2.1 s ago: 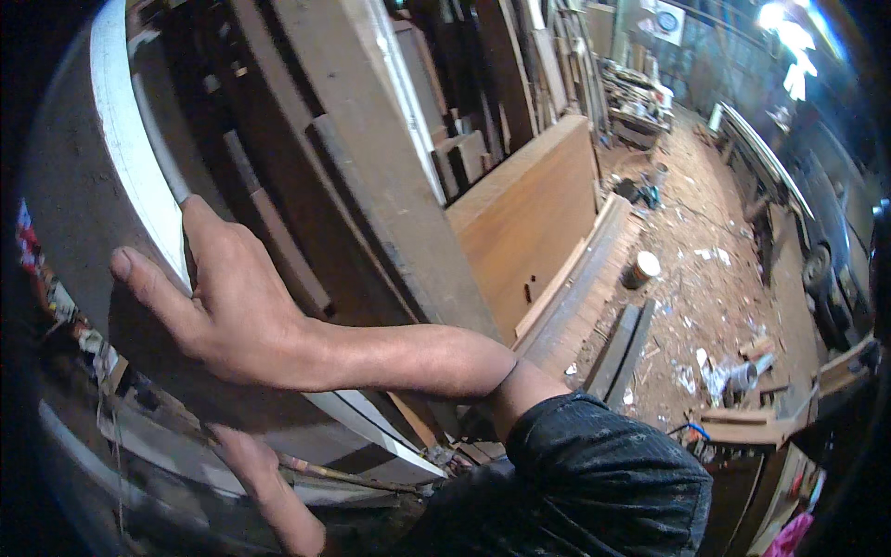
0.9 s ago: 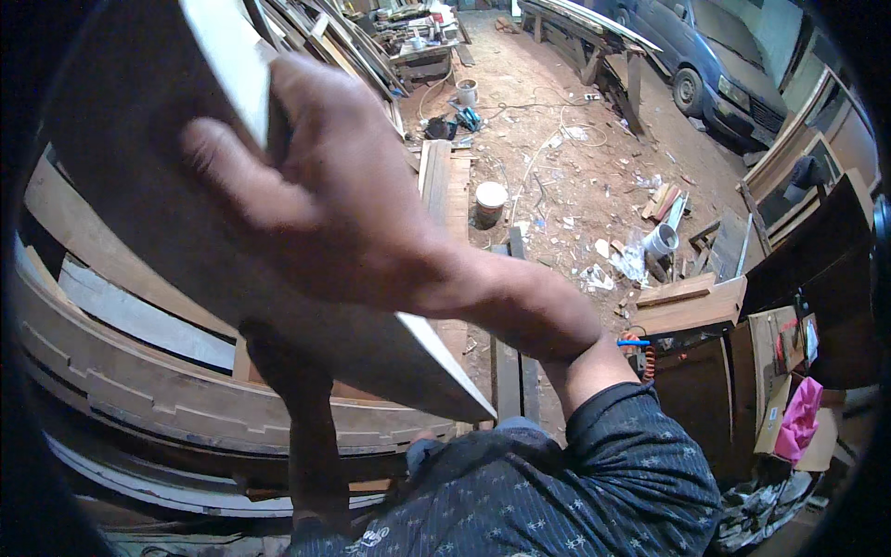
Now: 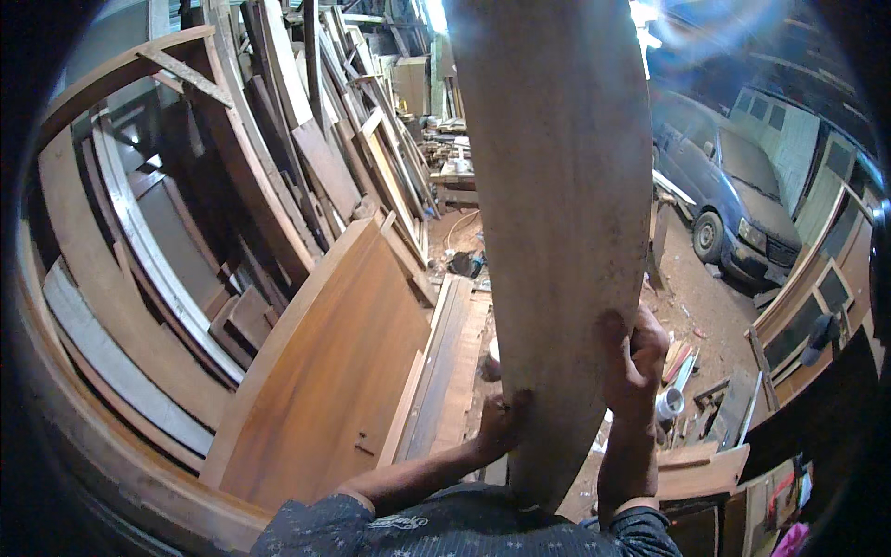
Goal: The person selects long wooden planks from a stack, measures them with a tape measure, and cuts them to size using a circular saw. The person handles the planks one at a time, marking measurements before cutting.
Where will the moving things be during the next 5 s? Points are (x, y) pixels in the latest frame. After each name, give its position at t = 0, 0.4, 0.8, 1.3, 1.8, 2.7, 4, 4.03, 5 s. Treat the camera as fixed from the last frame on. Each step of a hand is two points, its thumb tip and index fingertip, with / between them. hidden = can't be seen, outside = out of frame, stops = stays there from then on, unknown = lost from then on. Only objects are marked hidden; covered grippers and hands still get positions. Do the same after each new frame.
long white-painted plank with chipped edge: (557, 209) (570, 172) (575, 180) (590, 206) (613, 186) (610, 174) (606, 147) (606, 147) (613, 151)
left hand: (527, 388)/(527, 407) (546, 299)/(554, 312) (553, 229)/(570, 254) (577, 235)/(599, 249) (626, 205)/(635, 212) (613, 186)/(617, 188) (599, 144)/(598, 147) (600, 144)/(598, 148) (620, 161)/(621, 172)
right hand: (612, 314)/(602, 309) (599, 248)/(598, 254) (631, 263)/(612, 269) (600, 325)/(577, 333) (632, 278)/(617, 293) (643, 228)/(654, 237) (623, 157)/(625, 165) (621, 158)/(623, 166) (647, 177)/(649, 188)

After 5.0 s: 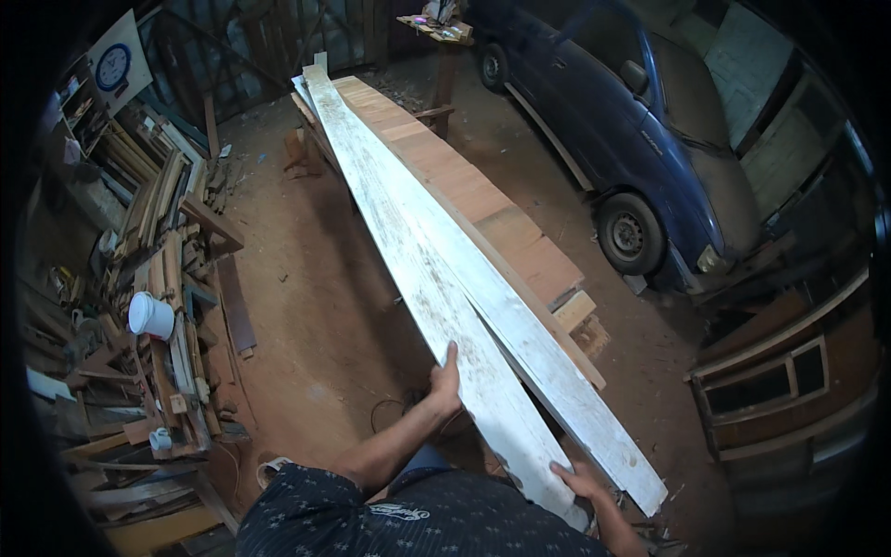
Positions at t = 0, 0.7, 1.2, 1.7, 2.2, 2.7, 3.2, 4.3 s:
long white-painted plank with chipped edge: (418, 272) (429, 304) (442, 322) (434, 299) (442, 279) (426, 327) (430, 341) (478, 289)
left hand: (453, 344)/(460, 360) (519, 479)/(513, 472) (532, 535)/(522, 510) (553, 534)/(591, 494) outside/(614, 506) (530, 504)/(547, 487) (488, 499)/(509, 475) (570, 451)/(565, 461)
right hand: (553, 466)/(557, 463) (568, 484)/(553, 486) (575, 529)/(544, 548) outside (639, 553)/outside (565, 532)/(537, 531) (559, 518)/(557, 510) (602, 462)/(604, 453)

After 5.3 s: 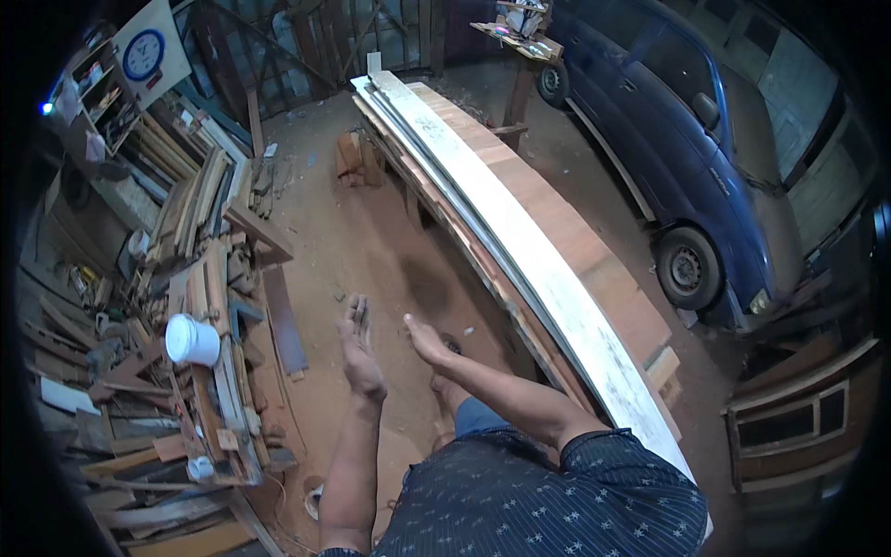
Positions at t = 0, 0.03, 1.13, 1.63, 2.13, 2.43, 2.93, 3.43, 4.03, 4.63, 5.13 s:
pink and blue tape measure: hidden hidden (499, 32) (513, 34) (443, 69) (410, 81) (424, 132) (422, 128) (418, 127) (418, 130) (426, 137)
left hand: (342, 323)/(379, 308) (341, 309)/(378, 295) (501, 34)/(494, 37) (513, 37)/(505, 32) (443, 65)/(449, 70) (403, 79)/(407, 85) (379, 91)/(378, 95) (396, 106)/(396, 111) (394, 101)/(392, 107) (385, 96)/(382, 99) (373, 92)/(372, 96)
right hand: (402, 320)/(399, 324) (394, 309)/(390, 311) (464, 139)/(475, 140) (464, 104)/(472, 104) (436, 70)/(448, 61) (401, 74)/(409, 76) (416, 125)/(419, 134) (413, 119)/(415, 126) (406, 111)/(412, 121) (408, 114)/(417, 124) (416, 124)/(425, 131)

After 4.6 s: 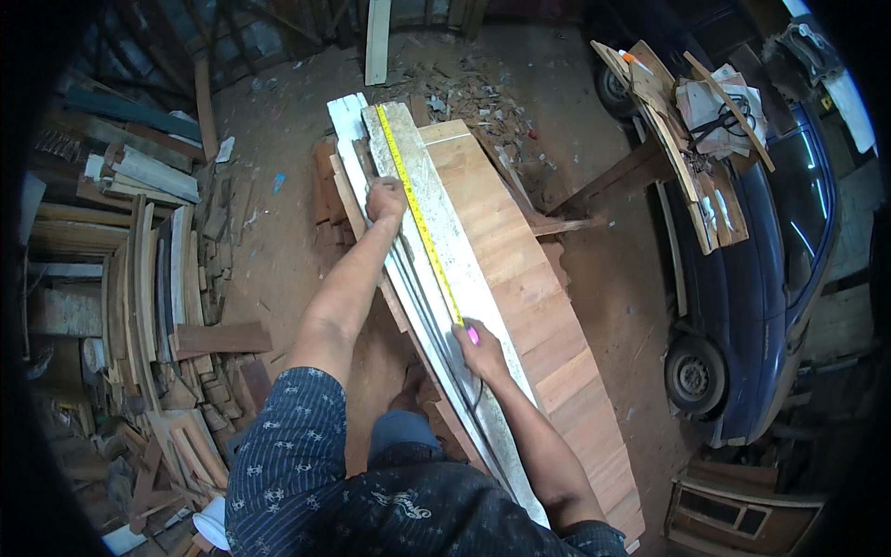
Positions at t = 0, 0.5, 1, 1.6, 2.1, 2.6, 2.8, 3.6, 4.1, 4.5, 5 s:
pink and blue tape measure: (469, 336) (488, 396) (524, 476) outside outside outside outside outside outside outside outside
left hand: (398, 180)/(392, 180) (373, 139)/(371, 141) (425, 275)/(414, 260) outside outside outside outside outside/(548, 552) (560, 554)/(560, 541) (558, 544)/(556, 533) (554, 538)/(550, 530)
right hand: (457, 329)/(467, 322) (478, 391)/(487, 378) (516, 478)/(527, 461) outside outside outside outside outside outside stops

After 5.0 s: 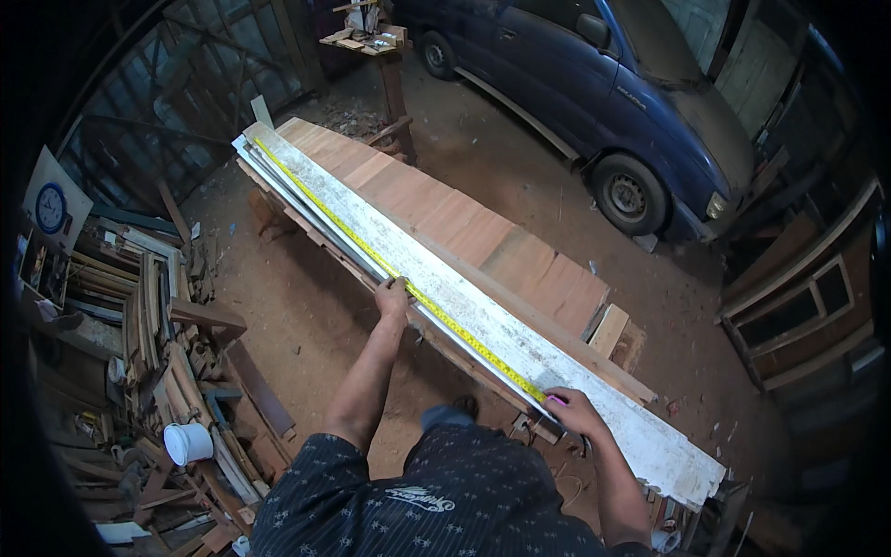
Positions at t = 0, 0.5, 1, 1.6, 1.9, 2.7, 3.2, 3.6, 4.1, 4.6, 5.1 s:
long white-painted plank with chipped edge: (452, 295) (452, 295) (452, 295) (452, 295) (452, 295) (452, 295) (452, 295) (452, 295) (595, 412) (594, 438) (618, 463)
pink and blue tape measure: (554, 402) (514, 373) (564, 419) (673, 495) (670, 497) (578, 476) (589, 481) (606, 477) (566, 339) (546, 299) (566, 310)
left hand: (402, 276)/(403, 278) (422, 301)/(404, 285) (423, 304)/(410, 293) (415, 283)/(405, 273) (419, 285)/(412, 283) (520, 403)/(528, 399) (601, 453)/(600, 455) (629, 463)/(626, 474) (592, 368)/(580, 340) (578, 344)/(583, 311) (623, 447)/(653, 411)
right hand: (545, 404)/(545, 394) (504, 376)/(508, 368) (578, 435)/(588, 419) (676, 507)/(689, 495) (675, 507)/(688, 497) (585, 494)/(592, 465) (602, 494)/(613, 465) (629, 489)/(646, 468) (708, 488)/(706, 496) (693, 516)/(687, 522) (692, 524)/(675, 535)

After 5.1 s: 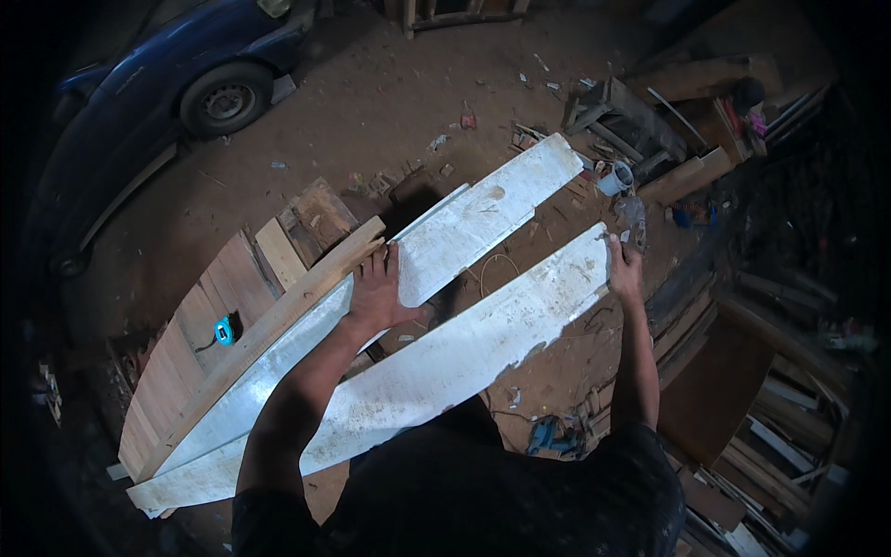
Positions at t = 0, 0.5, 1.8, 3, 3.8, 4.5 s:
long white-painted plank with chipped edge: (411, 383) (424, 371) (393, 347) (403, 325) (360, 350) (312, 377)
long white-painted plank with a knot: (355, 299) (382, 276) hidden hidden hidden hidden
left hand: (418, 312)/(389, 243) (391, 321)/(361, 252) (274, 382)/(277, 397) (513, 202)/(512, 215) (441, 224)/(451, 238) (375, 287)/(375, 282)
right hand: (613, 236)/(612, 253) (601, 249)/(595, 263) (637, 147)/(632, 157) (565, 252)/(532, 226) (516, 292)/(480, 265) (418, 352)/(405, 323)

